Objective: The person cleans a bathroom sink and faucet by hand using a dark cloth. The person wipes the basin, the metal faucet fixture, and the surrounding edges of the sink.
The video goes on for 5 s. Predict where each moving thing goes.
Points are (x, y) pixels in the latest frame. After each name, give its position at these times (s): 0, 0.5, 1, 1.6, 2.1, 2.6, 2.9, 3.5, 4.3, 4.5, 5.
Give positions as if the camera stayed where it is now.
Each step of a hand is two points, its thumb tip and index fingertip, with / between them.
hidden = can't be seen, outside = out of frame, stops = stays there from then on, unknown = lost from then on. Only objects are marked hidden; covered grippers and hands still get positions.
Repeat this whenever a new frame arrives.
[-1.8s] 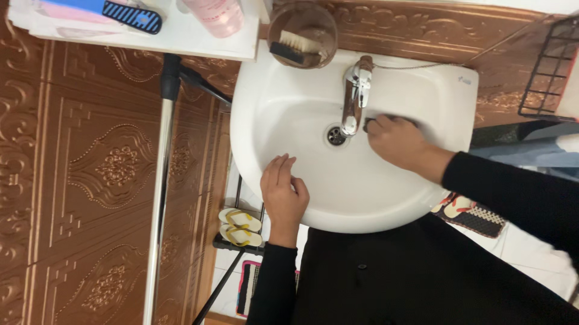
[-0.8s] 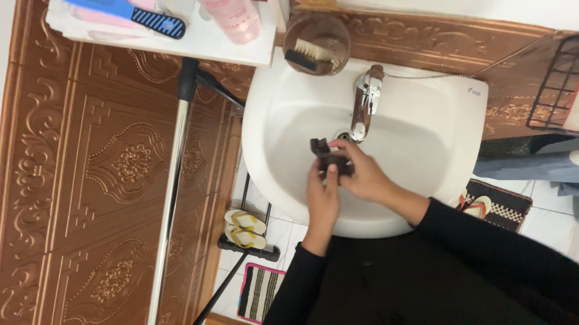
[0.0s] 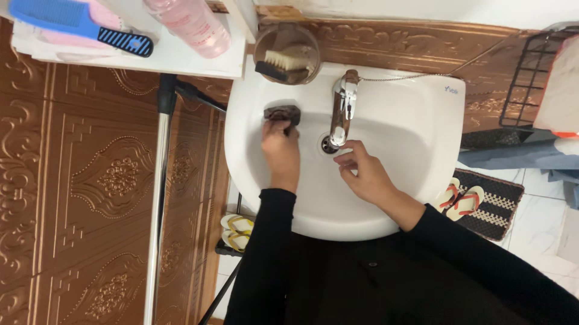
dark cleaning cloth: (283, 116) (312, 127) (361, 142) (294, 166) (349, 163) (317, 161) (294, 133) (311, 154) (326, 168) (355, 153) (328, 176)
left hand: (293, 131)/(288, 125) (317, 136)/(315, 129) (288, 176)/(292, 163) (290, 177)/(292, 165) (286, 177)/(291, 167) (289, 176)/(292, 168) (291, 178)/(295, 168) (291, 179)/(296, 169) (289, 176)/(288, 160) stops
right hand: (342, 169)/(344, 148) (340, 161)/(345, 138) (366, 163)/(356, 140) (303, 177)/(299, 167) (358, 172)/(346, 164) (337, 173)/(323, 164) (306, 143)/(297, 134) (318, 164)/(308, 154) (342, 177)/(329, 171) (365, 171)/(357, 155) (346, 184)/(332, 176)

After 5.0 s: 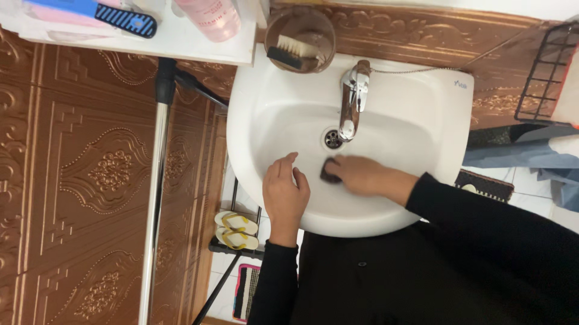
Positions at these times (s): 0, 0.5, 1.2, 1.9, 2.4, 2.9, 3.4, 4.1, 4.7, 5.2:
dark cleaning cloth: (331, 171) (309, 135) (295, 140) (299, 152) (307, 149) (364, 179) (377, 150) (406, 142) (428, 126) (421, 145)
left hand: (294, 169)/(296, 153) (292, 173)/(297, 159) (287, 176)/(292, 165) (286, 178)/(291, 173) stops
right hand: (350, 178)/(335, 170) (315, 144)/(305, 131) (294, 143)/(286, 128) (305, 157)/(292, 146) (319, 172)/(304, 160) (371, 185)/(360, 180) (375, 156)/(371, 150) (410, 164)/(406, 158) (437, 149)/(423, 135) (427, 175)/(421, 162)

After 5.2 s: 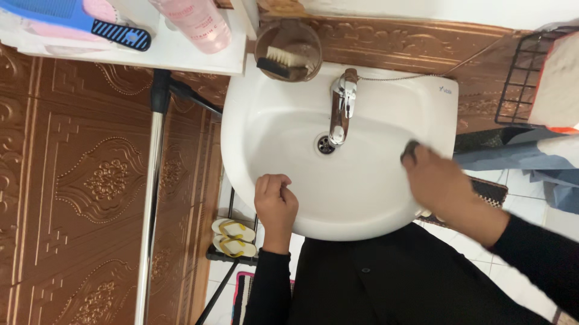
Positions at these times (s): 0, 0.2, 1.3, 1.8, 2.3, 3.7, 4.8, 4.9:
dark cleaning cloth: (410, 152) (348, 205) (310, 160) (266, 167) (260, 146) (223, 81) (216, 145) (220, 153)
left hand: (278, 187)/(286, 182) (278, 185)/(286, 180) (282, 184)/(288, 180) (282, 186)/(287, 183) (264, 178)/(253, 160) (219, 83)/(216, 69) (217, 158)/(213, 152) (220, 162)/(214, 154)
right hand: (416, 181)/(410, 168) (363, 219)/(354, 204) (318, 172)/(305, 162) (276, 178)/(266, 169) (269, 159)/(256, 138) (295, 197)/(282, 180) (268, 185)/(257, 169) (267, 181)/(254, 166)

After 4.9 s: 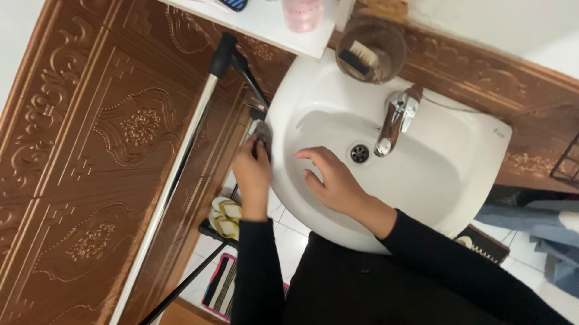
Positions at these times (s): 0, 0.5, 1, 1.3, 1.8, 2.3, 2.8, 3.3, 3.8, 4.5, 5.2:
dark cleaning cloth: (261, 138) (295, 74) (300, 75) (303, 75) (288, 78) (269, 127) (269, 146) (266, 144) (277, 189) (283, 191) (296, 217)
left hand: (259, 146)/(255, 137) (295, 69)/(292, 62) (300, 72)/(298, 61) (303, 67)/(300, 60) (286, 84)/(283, 76) (271, 133)/(265, 113) (270, 139)/(262, 121) (268, 154)/(259, 142) (276, 183)/(264, 173) (285, 192)/(274, 184) (295, 213)/(279, 208)
right hand: (307, 174)/(299, 157) (299, 169)/(292, 153) (297, 158)/(291, 142) (298, 153)/(290, 137) (290, 139)/(286, 109) (283, 135)/(276, 107) (292, 151)/(288, 131) (294, 161)/(288, 145) (297, 175)/(291, 159) (301, 180)/(293, 164) (305, 188)/(295, 175)

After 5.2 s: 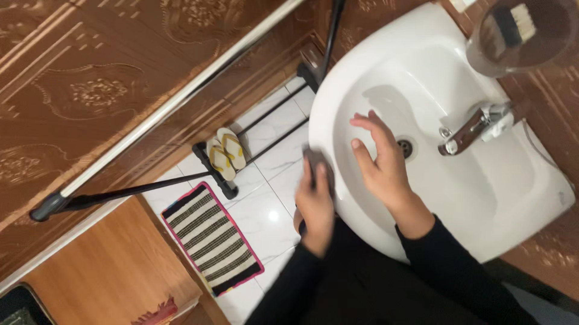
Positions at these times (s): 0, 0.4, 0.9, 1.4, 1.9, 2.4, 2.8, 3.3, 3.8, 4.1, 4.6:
dark cleaning cloth: (318, 172) (329, 196) (346, 216) (343, 207) (318, 234) (326, 215) (333, 199) (335, 203) (361, 218) (364, 223) (380, 236)
left hand: (321, 165)/(306, 154) (330, 189)/(315, 178) (344, 206)/(328, 193) (343, 207)/(334, 195) (329, 235)/(319, 219) (294, 217)/(311, 213) (285, 207)/(301, 207) (316, 153)/(323, 142) (312, 141)/(320, 133) (319, 145)/(322, 136) (324, 148)/(323, 140)
right hand: (356, 142)/(354, 123) (354, 151)/(353, 134) (357, 150)/(356, 134) (364, 144)/(364, 130) (327, 234)/(321, 225) (331, 232)/(324, 211) (316, 219)/(316, 198) (323, 223)/(317, 196) (350, 242)/(330, 213) (350, 238)/(332, 211) (367, 250)/(344, 230)

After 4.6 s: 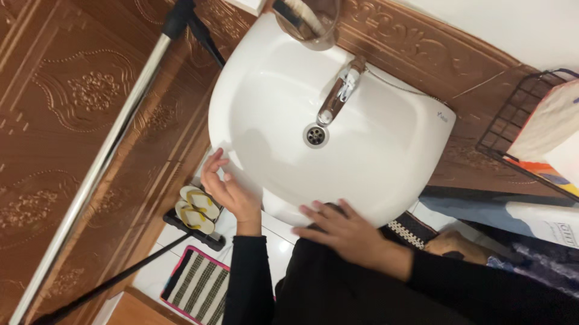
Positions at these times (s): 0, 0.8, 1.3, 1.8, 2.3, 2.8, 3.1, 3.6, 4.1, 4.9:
dark cleaning cloth: (331, 213) (398, 191) (392, 202) (427, 195) (441, 163) (423, 170) (403, 152) (337, 139) (346, 144) (332, 178)
left hand: (228, 171)/(230, 163) (337, 213)/(337, 204) (338, 214)/(334, 203) (343, 209)/(336, 200) (342, 209)/(335, 202) (336, 207)/(330, 199) (336, 206)/(329, 198) (330, 205)/(326, 199) (330, 207)/(324, 199) (295, 220)/(294, 216)
right hand: (329, 232)/(297, 226) (384, 211)/(361, 193) (386, 223)/(360, 226) (426, 180)/(391, 184) (428, 180)/(405, 151) (411, 163)/(411, 147) (394, 170)/(390, 144) (339, 165)/(320, 132) (345, 162)/(335, 134) (329, 200)/(319, 179)

